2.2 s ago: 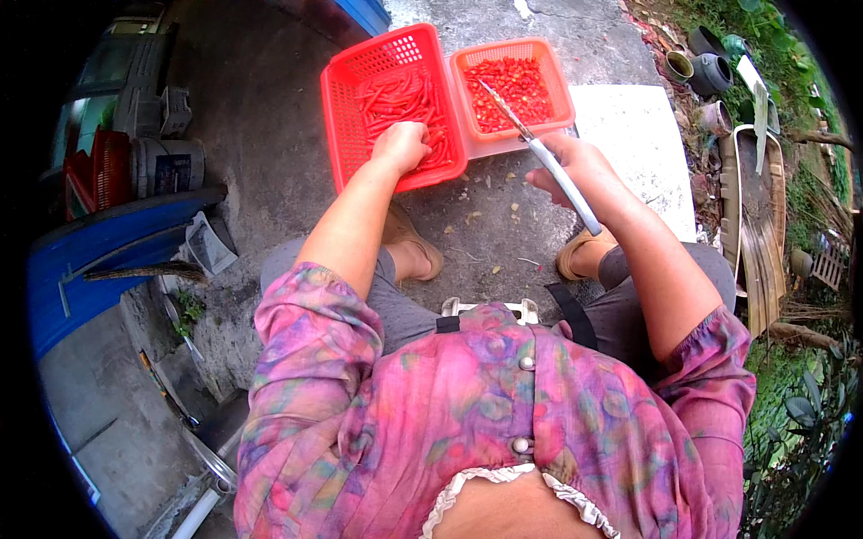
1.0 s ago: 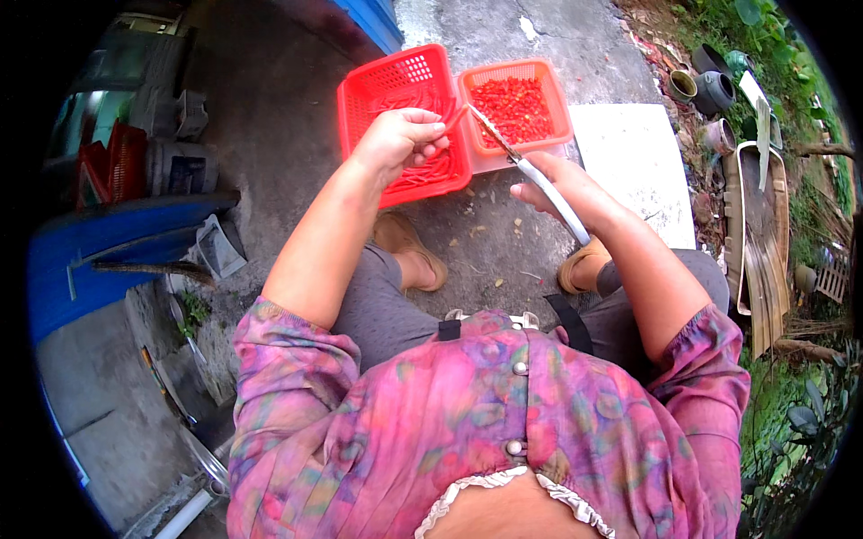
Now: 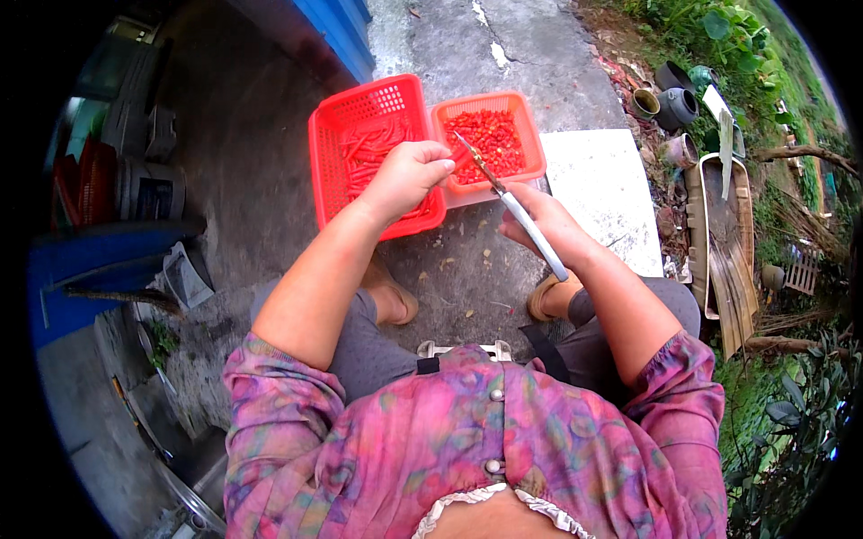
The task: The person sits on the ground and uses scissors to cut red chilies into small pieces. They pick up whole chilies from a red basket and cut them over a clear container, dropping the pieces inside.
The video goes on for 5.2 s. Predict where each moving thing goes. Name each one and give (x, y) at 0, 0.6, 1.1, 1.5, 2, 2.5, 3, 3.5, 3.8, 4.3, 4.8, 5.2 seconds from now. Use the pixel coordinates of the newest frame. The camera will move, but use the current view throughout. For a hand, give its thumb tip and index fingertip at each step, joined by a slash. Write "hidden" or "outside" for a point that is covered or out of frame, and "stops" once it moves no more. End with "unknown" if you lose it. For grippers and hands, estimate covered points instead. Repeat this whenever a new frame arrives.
small bunch of red chilies: (460, 160) (459, 160) (460, 165) (462, 160) (460, 159) (465, 162) (461, 159) (466, 161) (459, 159) (460, 156) (472, 160) (479, 158)
left hand: (452, 163)/(456, 168) (453, 161)/(457, 169) (454, 164)/(458, 170) (458, 158)/(463, 165) (454, 155)/(456, 164) (465, 169)/(469, 173) (458, 159)/(459, 169) (462, 161)/(461, 173) (460, 163)/(463, 171) (457, 154)/(458, 170) (471, 159)/(467, 177) (479, 156)/(472, 177)
right hand: (504, 227)/(498, 192) (506, 228)/(502, 200) (506, 233)/(507, 217) (505, 231)/(501, 203) (507, 230)/(504, 210) (509, 230)/(501, 200) (508, 227)/(503, 203) (509, 230)/(504, 210) stops

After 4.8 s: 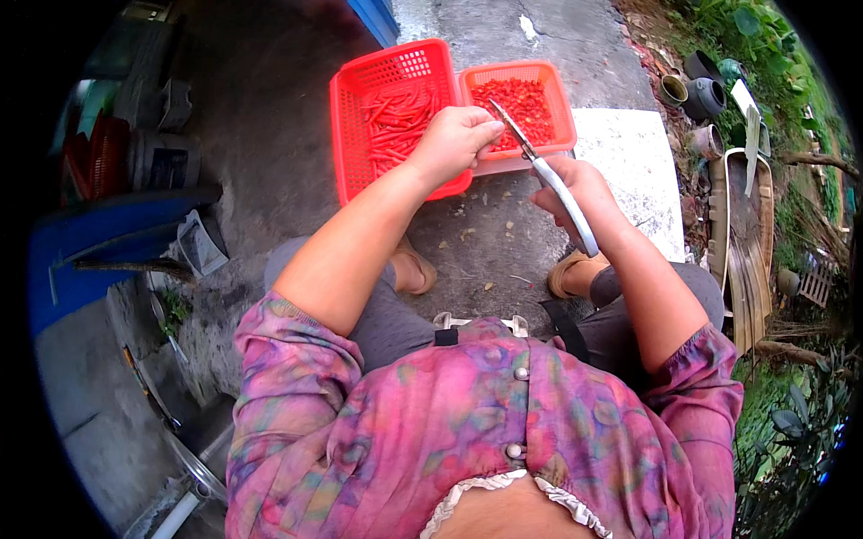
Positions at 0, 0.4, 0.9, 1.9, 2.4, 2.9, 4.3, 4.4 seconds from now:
gray-handled scissors: (535, 159) (537, 162) (555, 151) (543, 157) (539, 159) stops
left hand: (501, 124)/(497, 142) (510, 121)/(502, 142) (399, 128)/(404, 119) (421, 155)/(417, 143) (425, 169)/(428, 157) (404, 144)/(410, 143) (428, 126)/(431, 130) (431, 125)/(434, 130)
right hand: (537, 200)/(534, 180) (537, 200)/(533, 181) (543, 183)/(549, 175) (537, 195)/(541, 180) stops

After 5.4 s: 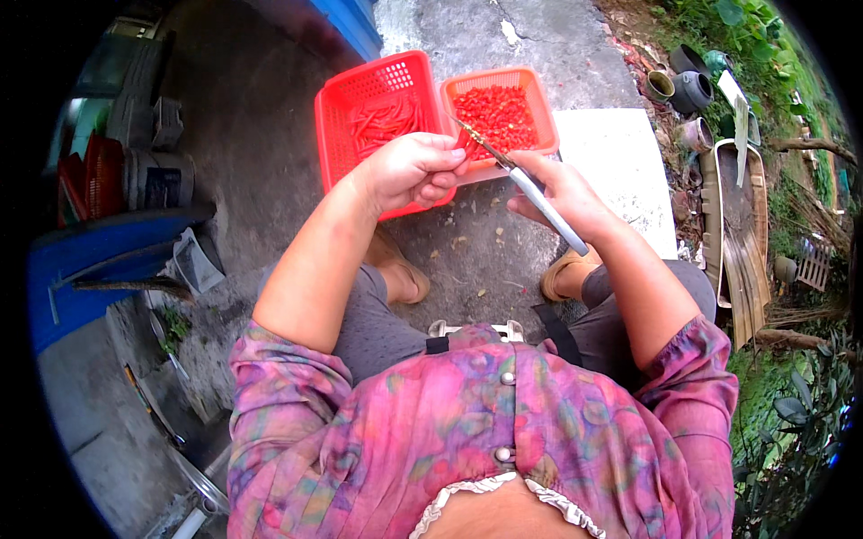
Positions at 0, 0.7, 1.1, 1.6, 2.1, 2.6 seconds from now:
small bunch of red chilies: (464, 146) (471, 140) stops
left hand: (463, 153)/(458, 168) (472, 143)/(466, 155) (473, 143)/(466, 156) (480, 140)/(478, 152) (479, 133)/(476, 149) (474, 139)/(480, 146)
right hand: (512, 203)/(506, 166) (529, 202)/(514, 166) (533, 204)/(519, 172) (531, 203)/(516, 166) (529, 202)/(519, 170) (534, 202)/(525, 169)

